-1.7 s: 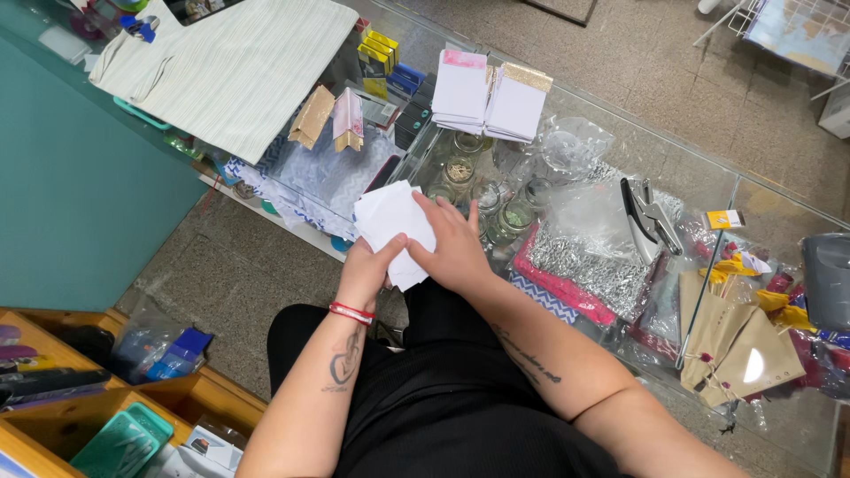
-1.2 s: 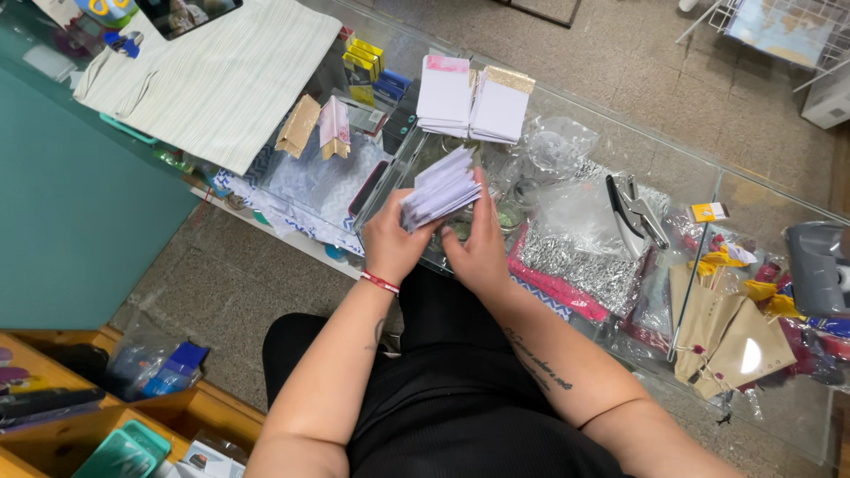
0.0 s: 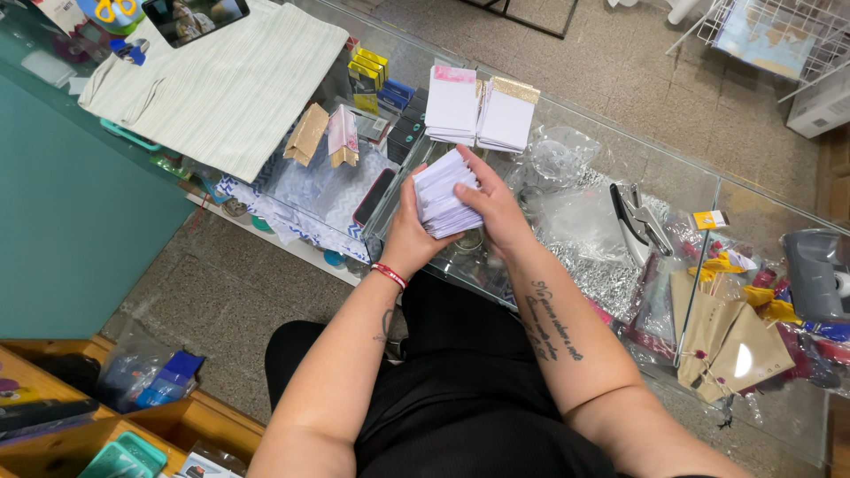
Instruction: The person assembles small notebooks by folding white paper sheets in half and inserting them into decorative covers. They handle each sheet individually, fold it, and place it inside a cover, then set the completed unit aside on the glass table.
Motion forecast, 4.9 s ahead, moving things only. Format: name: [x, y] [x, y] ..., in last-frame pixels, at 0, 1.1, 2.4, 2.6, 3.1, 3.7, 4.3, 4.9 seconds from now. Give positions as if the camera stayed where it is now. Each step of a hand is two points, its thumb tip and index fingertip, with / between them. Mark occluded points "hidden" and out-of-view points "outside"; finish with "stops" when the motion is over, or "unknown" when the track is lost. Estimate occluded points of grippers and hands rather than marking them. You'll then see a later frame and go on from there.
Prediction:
thick stack of white paper sheets: [446, 194] [446, 192] [427, 188] [425, 192] [444, 195] [432, 186] [442, 206] [562, 201]
black and silver plier stapler: [639, 222] [639, 222] [639, 222] [639, 222] [639, 222] [639, 222] [639, 222] [652, 209]
left hand: [466, 236]/[424, 164] [457, 237]/[409, 157] [453, 238]/[412, 162] [453, 238]/[413, 163] [457, 237]/[415, 158] [450, 219]/[410, 168] [453, 219]/[432, 183] [572, 204]/[550, 184]
right hand: [455, 192]/[460, 151] [515, 165]/[462, 150] [394, 235]/[408, 164] [397, 228]/[411, 159] [468, 150]/[455, 128] [500, 159]/[442, 152] [448, 197]/[463, 169] [633, 229]/[645, 200]

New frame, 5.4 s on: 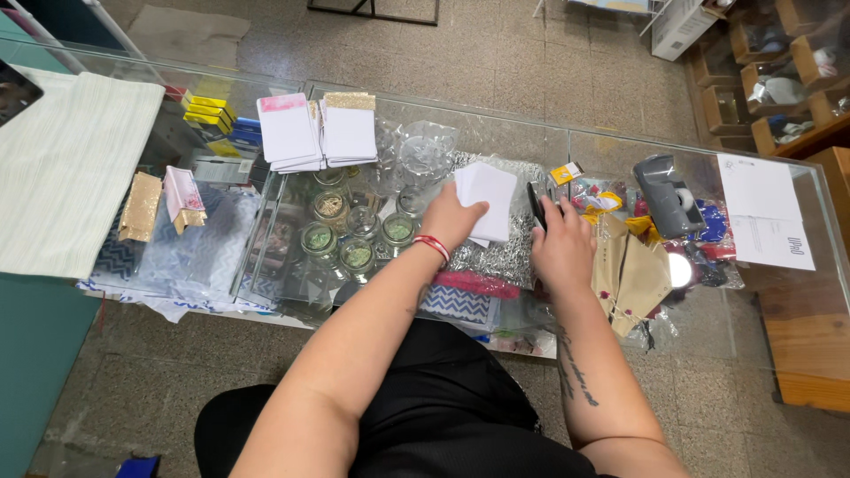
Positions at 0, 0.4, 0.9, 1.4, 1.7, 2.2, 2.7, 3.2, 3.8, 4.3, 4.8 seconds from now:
small pad of white sheets: [349, 131] [349, 131] [350, 134] [346, 111] [361, 203] [374, 216] [373, 221] [364, 258] [380, 238] [381, 214] [378, 220]
folded gold paper cover: [349, 101] [349, 101] [349, 105] [375, 160] [393, 200] [389, 205] [364, 218] [342, 229] [353, 216] [362, 197] hidden
left hand: [490, 204]/[462, 191] [477, 201]/[451, 186] [347, 155]/[350, 150] [327, 130]/[328, 130] [329, 204]/[332, 201] [344, 227]/[348, 232] [332, 229]/[337, 238] [353, 253]/[348, 263] [346, 247]/[352, 245] [322, 228]/[332, 222] [340, 243]/[338, 249]
right hand: [538, 231]/[545, 199] [515, 211]/[513, 166] [383, 219]/[375, 186] [383, 220]/[379, 189] [353, 232]/[392, 171] [360, 244]/[363, 216] [334, 263]/[348, 241] [341, 253]/[335, 229] [367, 219]/[377, 228] [371, 212]/[368, 220] [343, 234]/[369, 237]

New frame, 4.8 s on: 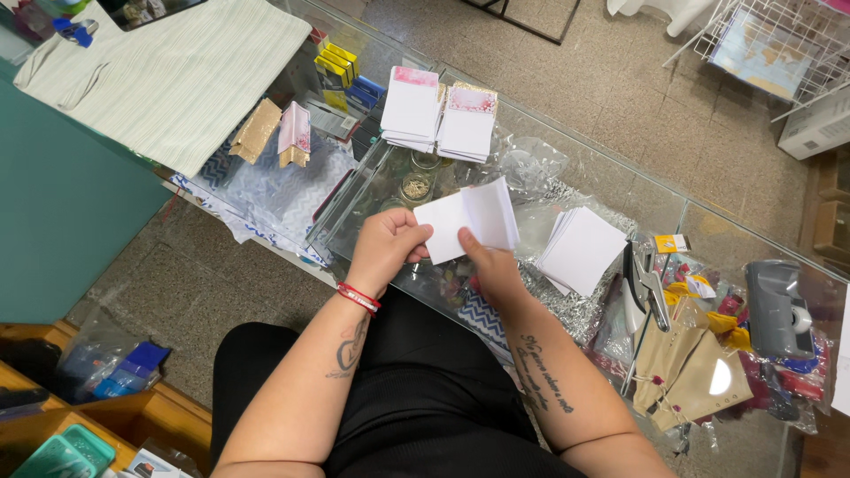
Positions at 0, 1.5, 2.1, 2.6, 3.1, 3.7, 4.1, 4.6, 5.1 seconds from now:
small pad of white sheets: [469, 220] [470, 217] [481, 209] [467, 212] [465, 213] [465, 224] [443, 240] [441, 251] [453, 237]
folded gold paper cover: hidden hidden hidden hidden hidden [450, 196] [436, 203] [421, 220] hidden
left hand: [432, 230]/[427, 235] [427, 234]/[429, 237] [433, 221]/[443, 212] [429, 214]/[436, 214] [429, 224]/[429, 229] [436, 220]/[435, 217] [426, 232]/[427, 236] [433, 235]/[431, 244] [435, 238]/[433, 248]
right hand: [443, 225]/[457, 234] [483, 211]/[482, 217] [459, 227]/[454, 223] [458, 229]/[450, 227] [431, 250]/[439, 217] [447, 235]/[462, 192] [444, 242]/[453, 199] [433, 253]/[428, 220] [445, 240]/[445, 256]

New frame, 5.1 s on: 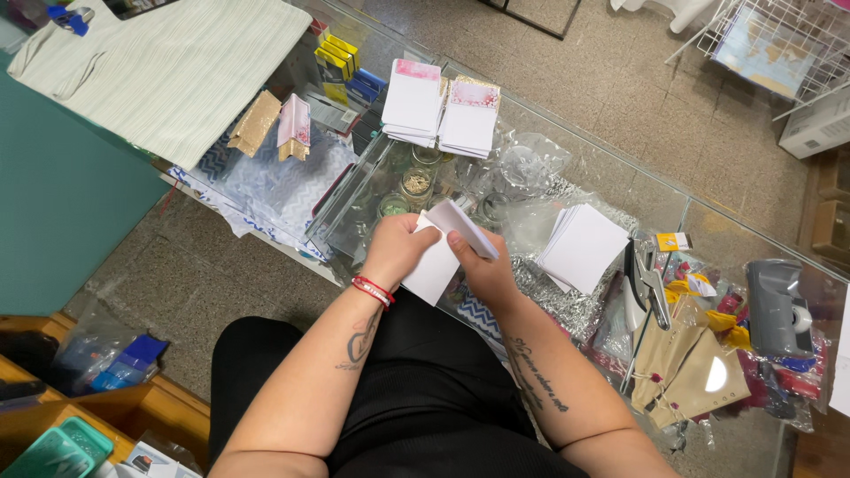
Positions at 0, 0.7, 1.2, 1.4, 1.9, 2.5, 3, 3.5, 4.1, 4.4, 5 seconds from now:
small pad of white sheets: [456, 234] [478, 215] [468, 226] [456, 239] [429, 222] [389, 217] [372, 217] stops
folded gold paper cover: hidden hidden [455, 193] [446, 198] [479, 207] [483, 207] [466, 206] [449, 213] [461, 222] [469, 214] [458, 217]
single white paper sheet: [429, 272] [441, 263] [437, 253] [428, 263] [459, 247] [446, 232] [447, 233] [433, 252] [439, 256] [442, 253] [440, 261]
left hand: [437, 234]/[434, 245] [450, 238]/[445, 246] [428, 202]/[436, 218] [436, 201]/[445, 227] [420, 212]/[421, 206] [380, 210]/[374, 182] [442, 222]/[437, 223] [430, 221]/[424, 231] [452, 223]/[438, 219] [450, 218]/[460, 233] [447, 223]/[454, 231]
right hand: [447, 236]/[447, 253] [458, 220]/[454, 224] [464, 220]/[467, 193] [453, 230]/[452, 201] [477, 221]/[480, 189] [472, 219]/[487, 188] [473, 220]/[473, 194] [473, 241]/[461, 199] [454, 232]/[456, 214] [464, 221]/[477, 197] [450, 226]/[457, 203]

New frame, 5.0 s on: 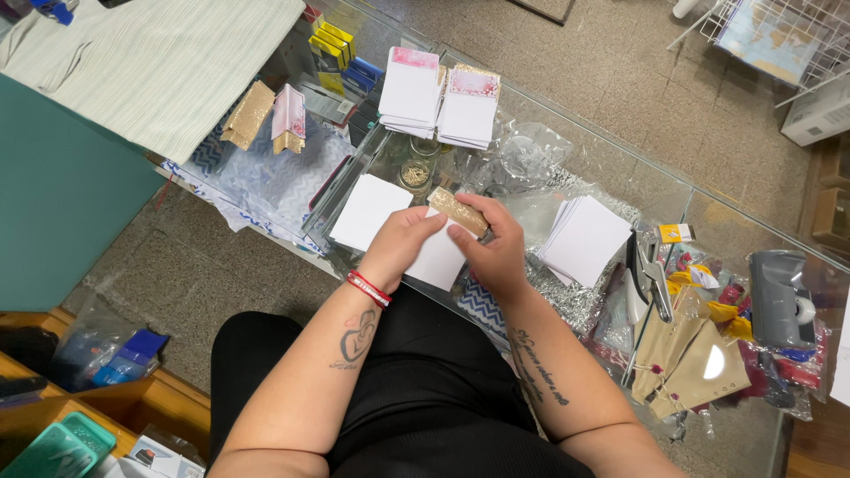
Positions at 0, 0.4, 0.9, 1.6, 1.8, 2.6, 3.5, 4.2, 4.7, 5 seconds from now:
folded gold paper cover: [457, 211] [452, 203] [477, 197] [455, 207] [446, 212] [445, 227] [441, 235] [441, 236] [434, 231] [398, 212]
single white paper sheet: [438, 256] [442, 246] [377, 207] [369, 208] stops
left hand: [446, 217]/[452, 225] [443, 225]/[447, 234] [371, 191]/[361, 175] [466, 221]/[455, 199] [452, 208]/[450, 199] [457, 221]/[446, 205] [455, 230]/[453, 196] [457, 236]/[455, 203] [448, 225]/[444, 202] [402, 183]/[422, 185]
right hand: [448, 221]/[455, 197] [470, 209]/[465, 203] [489, 198]/[486, 191] [473, 205]/[469, 199] [465, 210]/[461, 205] [471, 218]/[458, 215] [458, 229]/[448, 229] [457, 232]/[449, 233] [454, 229]/[446, 231] [479, 213]/[477, 220]

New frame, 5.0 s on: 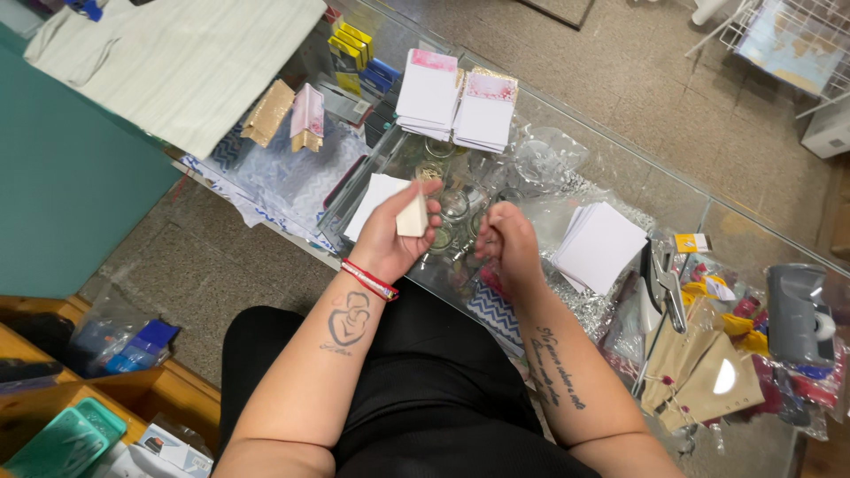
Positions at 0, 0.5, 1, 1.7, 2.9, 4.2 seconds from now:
folded gold paper cover: [413, 214] [340, 155] [312, 95] [310, 117] stops
small notepad with pink cover: [428, 88] [428, 88] [428, 88] [435, 89] [470, 195] [467, 206]
left hand: [418, 184]/[437, 187] [328, 144]/[343, 144] [328, 114]/[299, 96] [427, 116]/[426, 115] [435, 181]/[443, 183] [442, 215]/[436, 222]
right hand: [493, 217]/[490, 224] [491, 213]/[493, 205] [489, 213]/[488, 207] [487, 216]/[486, 210] [473, 221]/[506, 176] [474, 233]/[493, 186]

